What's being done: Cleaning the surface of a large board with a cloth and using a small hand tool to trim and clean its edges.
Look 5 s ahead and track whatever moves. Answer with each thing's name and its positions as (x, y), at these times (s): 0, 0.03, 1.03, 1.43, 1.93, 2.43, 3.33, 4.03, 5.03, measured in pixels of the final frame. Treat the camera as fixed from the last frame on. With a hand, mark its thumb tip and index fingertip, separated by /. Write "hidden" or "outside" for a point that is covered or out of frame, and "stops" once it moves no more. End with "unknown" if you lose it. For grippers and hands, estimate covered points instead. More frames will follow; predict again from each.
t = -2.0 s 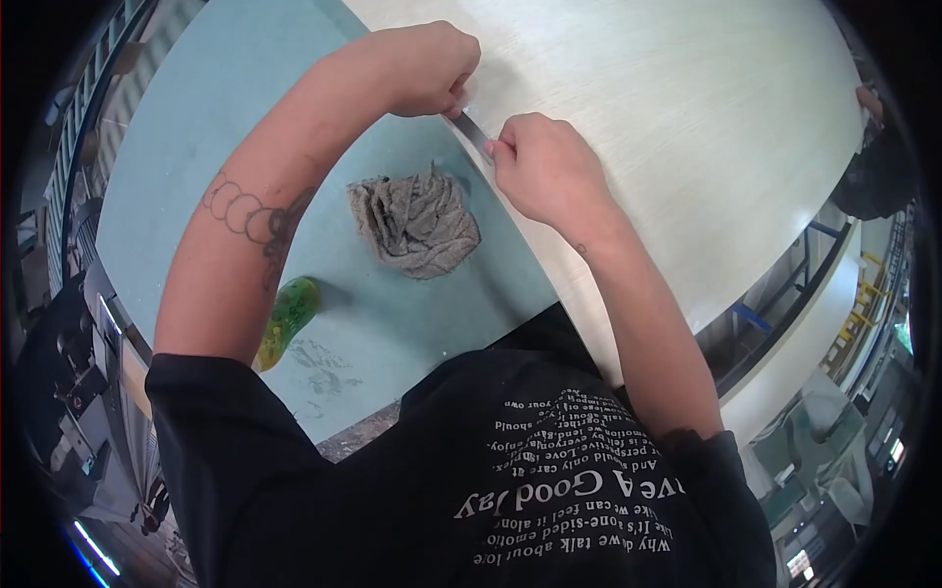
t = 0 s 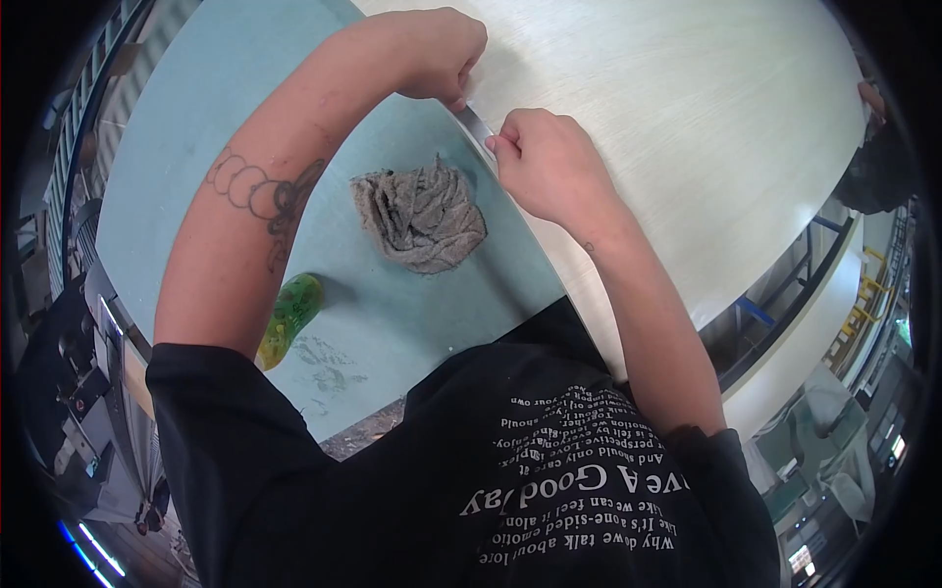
grey cleaning cloth: (421, 218) (421, 218) (421, 218) (421, 218) (421, 218) (401, 209) (622, 254) (594, 166) (590, 188)
flat metal knife blade: (477, 126) (477, 126) (507, 277) (514, 292) (512, 291) (482, 314) (439, 269) stops
left hand: (448, 102)/(436, 82) (450, 103)/(437, 83) (452, 127)/(425, 126) (448, 124)/(436, 135) (427, 137)/(409, 150) (432, 209)/(415, 175) (544, 301)/(564, 278) (426, 55)/(409, 69) (411, 70)/(403, 83)
right hand: (498, 141)/(515, 155) (498, 142)/(515, 155) (531, 307)/(545, 304) (540, 319)/(550, 315) (536, 318)/(546, 314) (514, 340)/(518, 339) (668, 269)/(682, 259) (533, 209)/(550, 202) (491, 213)/(493, 176)

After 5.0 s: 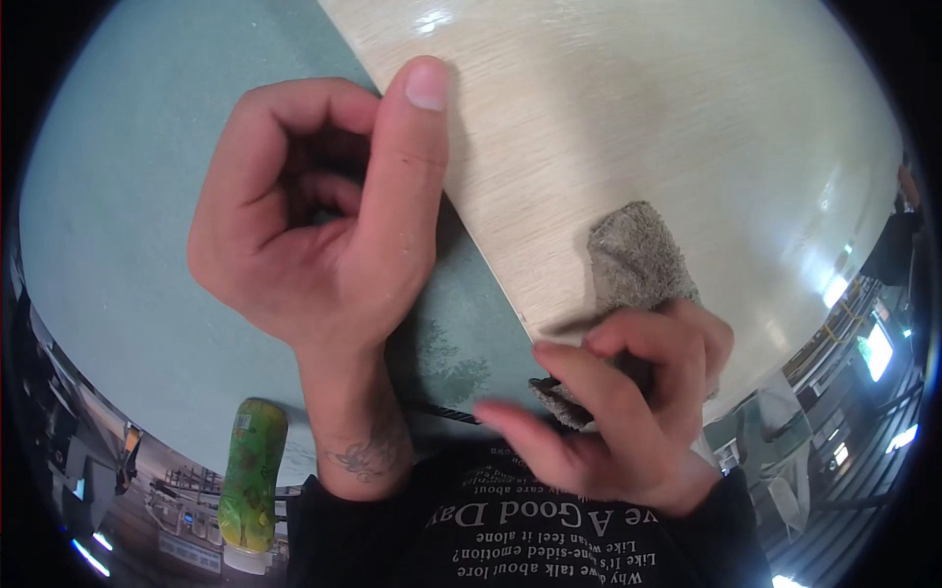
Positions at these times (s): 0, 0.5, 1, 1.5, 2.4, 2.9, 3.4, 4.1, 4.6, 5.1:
grey cleaning cloth: (642, 276) (636, 271) (642, 278) (632, 275) (440, 124) hidden (727, 337) (776, 264) (834, 212) (849, 199)
left hand: (410, 84)/(385, 115) (417, 67)/(391, 102) (426, 82)/(396, 112) (422, 80)/(390, 112) (321, 148)/(311, 121) (356, 86)/(334, 76) (359, 9)/(336, 24) (707, 281)/(715, 222) (764, 278)/(771, 236) (828, 295)/(829, 280)
right hand: (531, 383)/(554, 356) (547, 334)/(538, 335) (550, 346)/(549, 339) (548, 350)/(532, 337) (440, 128)/(414, 100) unknown

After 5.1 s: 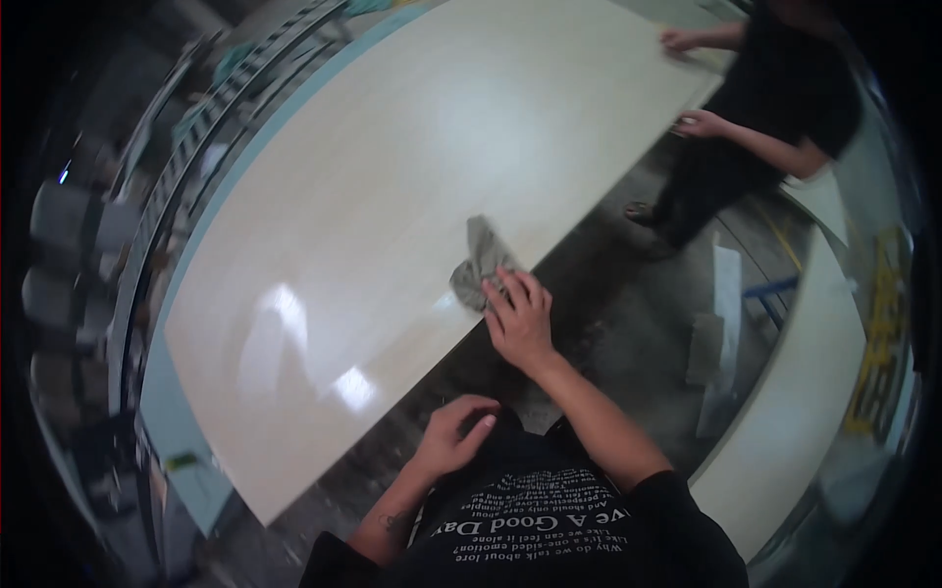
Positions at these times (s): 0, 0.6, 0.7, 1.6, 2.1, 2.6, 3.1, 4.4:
grey cleaning cloth: (483, 269) (566, 192) (541, 218) (315, 447) (266, 392) (251, 432) (211, 405) (214, 406)
flat metal knife blade: (214, 456) (214, 456) (214, 456) (214, 456) (214, 456) (214, 456) (214, 456) (293, 534)
left hand: (487, 417)/(485, 396) (521, 576)/(522, 575) (518, 560)/(518, 558) (302, 516)/(307, 512) (293, 510)/(293, 507) (292, 507)/(295, 504) (257, 500)/(249, 494) (274, 537)/(269, 522)
right hand: (491, 316)/(489, 288) (578, 222)/(575, 199) (552, 251)/(546, 225) (323, 470)/(293, 457) (272, 413)/(250, 400) (256, 453)/(237, 440) (198, 407)/(188, 391) (284, 547)/(274, 539)

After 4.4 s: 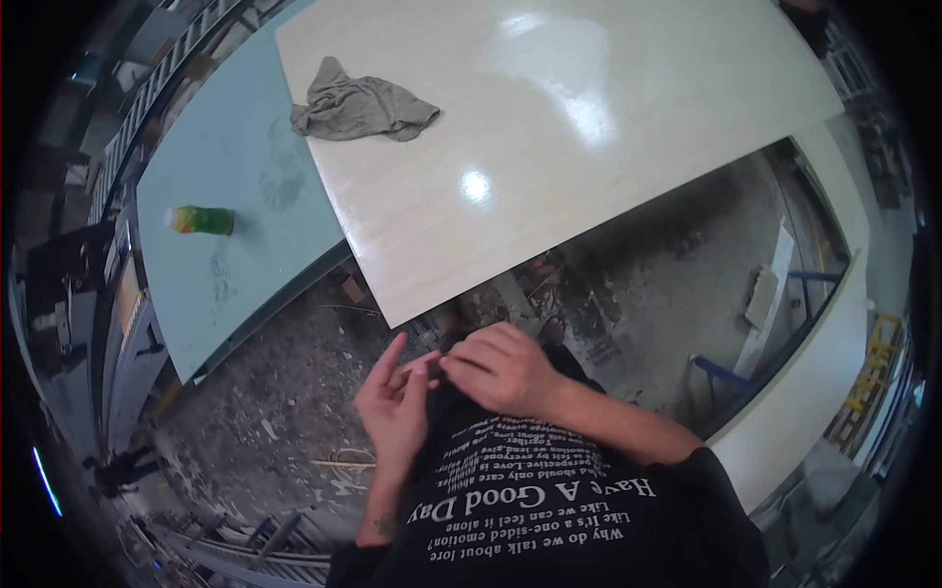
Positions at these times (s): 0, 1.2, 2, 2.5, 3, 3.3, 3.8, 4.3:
flat metal knife blade: (439, 362) (721, 159) (595, 227) (437, 311) (597, 279) (699, 190) (663, 191) (569, 246)
left hand: (420, 361)/(403, 333) (361, 217)/(357, 172) (371, 220)/(371, 174) stops
right hand: (458, 377)/(448, 358) (720, 179)/(724, 172) (600, 256)/(601, 235) (448, 336)/(445, 316) (585, 286)/(596, 283) (696, 205)/(705, 203) (668, 208)/(673, 199) (569, 265)/(573, 252)

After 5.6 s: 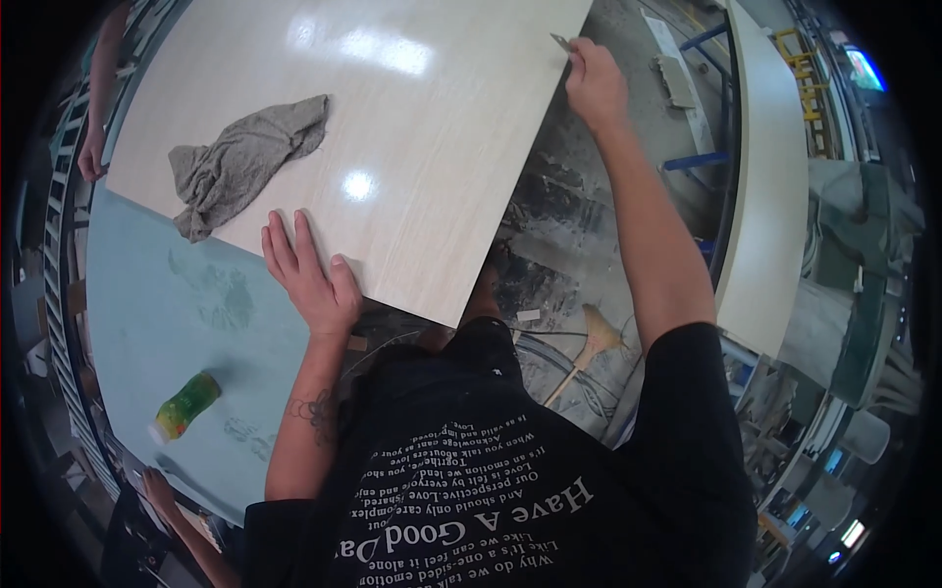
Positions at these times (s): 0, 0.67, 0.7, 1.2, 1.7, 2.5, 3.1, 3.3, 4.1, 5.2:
flat metal knife blade: (564, 44) (430, 333) (426, 352) (626, 238) (670, 196) (689, 49) outside outside outside outside
left hand: (336, 258)/(301, 211) (334, 258)/(301, 213) (332, 259)/(299, 215) (499, 217)/(489, 157) (652, 194)/(644, 194) (647, 18)/outside (537, 118)/(520, 138) (492, 235)/(476, 242) (404, 369)/(388, 348) (364, 410)/(363, 378)
right hand: (576, 58)/(574, 46) (465, 322)/(457, 318) (463, 334)/(456, 331) (627, 246)/(626, 238) (672, 204)/(671, 202) (690, 48)/(691, 50) outside outside outside outside

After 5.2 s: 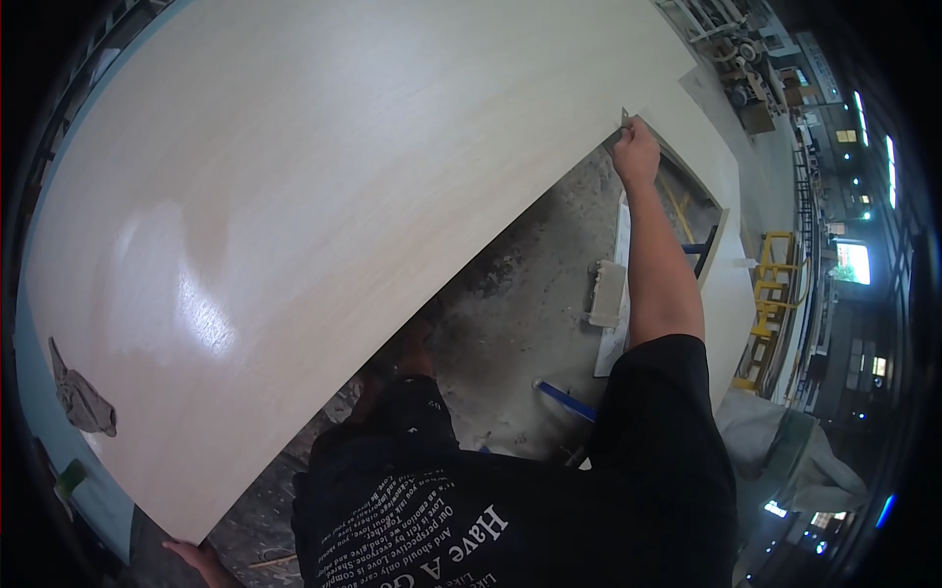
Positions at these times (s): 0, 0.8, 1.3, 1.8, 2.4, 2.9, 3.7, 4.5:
flat metal knife blade: (626, 119) (585, 161) (530, 200) (421, 299) (409, 380) (546, 278) (661, 274) (630, 108)
left hand: (164, 529)/(166, 512) (166, 532)/(173, 512) (165, 531)/(175, 512) (162, 533)/(169, 511) (164, 529)/(174, 520) (178, 496)/(155, 491) (607, 345)/(591, 316) (312, 532)/(315, 527)
right hand: (622, 130)/(626, 124) (583, 171)/(584, 163) (534, 215)/(534, 202) (433, 313)/(424, 302) (409, 385)/(412, 377) (546, 276)/(546, 275) (657, 268)/(659, 262) (630, 120)/(632, 108)

